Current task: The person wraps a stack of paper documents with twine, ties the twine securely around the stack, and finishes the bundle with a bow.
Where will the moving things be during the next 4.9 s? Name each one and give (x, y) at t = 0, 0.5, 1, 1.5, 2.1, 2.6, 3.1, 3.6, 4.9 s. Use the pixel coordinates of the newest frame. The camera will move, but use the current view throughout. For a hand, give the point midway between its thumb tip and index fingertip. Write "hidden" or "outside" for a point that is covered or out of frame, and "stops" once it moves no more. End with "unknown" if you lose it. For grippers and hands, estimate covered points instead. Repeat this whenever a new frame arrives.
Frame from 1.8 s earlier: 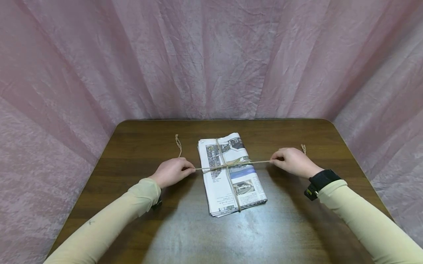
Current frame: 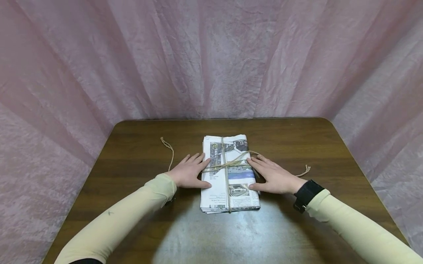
left hand: (209, 171) (203, 170) (181, 181) (178, 168) (201, 148) (219, 143) (215, 140) (207, 141) (211, 150)
right hand: (246, 172) (247, 172) (249, 160) (244, 156) (239, 156) (220, 165) (225, 169) (238, 173) (253, 179)

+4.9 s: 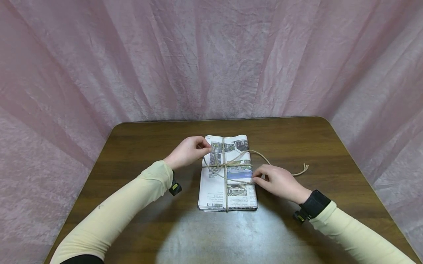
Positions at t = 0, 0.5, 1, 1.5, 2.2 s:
right hand: (251, 178) (277, 173) (282, 149) (243, 107) unknown

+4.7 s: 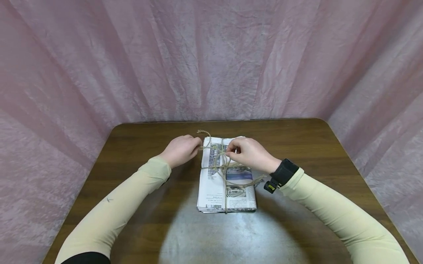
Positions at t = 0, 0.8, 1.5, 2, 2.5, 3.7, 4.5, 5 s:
left hand: (198, 147) (192, 158) (195, 168) (218, 154) (217, 151) (213, 153) (208, 156) (207, 159)
right hand: (225, 154) (225, 154) (225, 153) (224, 153) (225, 152) (220, 185) (259, 163) (254, 144)

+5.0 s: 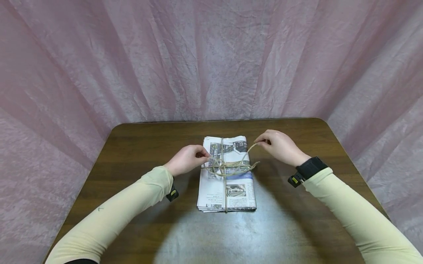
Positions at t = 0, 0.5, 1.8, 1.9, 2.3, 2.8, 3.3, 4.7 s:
left hand: (207, 159) (207, 161) (204, 162) (204, 163) (201, 168) (196, 164) (211, 163) (211, 161)
right hand: (254, 143) (243, 145) (233, 169) (232, 168) (224, 164) (221, 166) (222, 165) (219, 157)

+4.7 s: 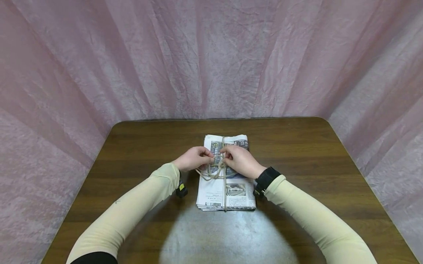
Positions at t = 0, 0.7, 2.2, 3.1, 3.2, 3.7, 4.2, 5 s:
left hand: (212, 160) (214, 164) (212, 163) (209, 157) (209, 156) (211, 155) (192, 166) (185, 166)
right hand: (220, 156) (221, 158) (233, 153) (226, 165) (228, 159) (216, 151) (224, 152) (236, 156)

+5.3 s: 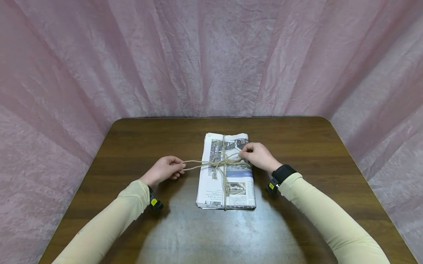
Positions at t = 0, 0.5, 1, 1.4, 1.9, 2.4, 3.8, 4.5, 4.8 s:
left hand: (183, 166) (185, 161) (213, 173) (208, 175) (201, 184) (197, 189) (185, 158) (178, 164) (179, 165)
right hand: (238, 155) (236, 152) (237, 152) (238, 155) (237, 155) (233, 153) (239, 157) (248, 156) (247, 156)

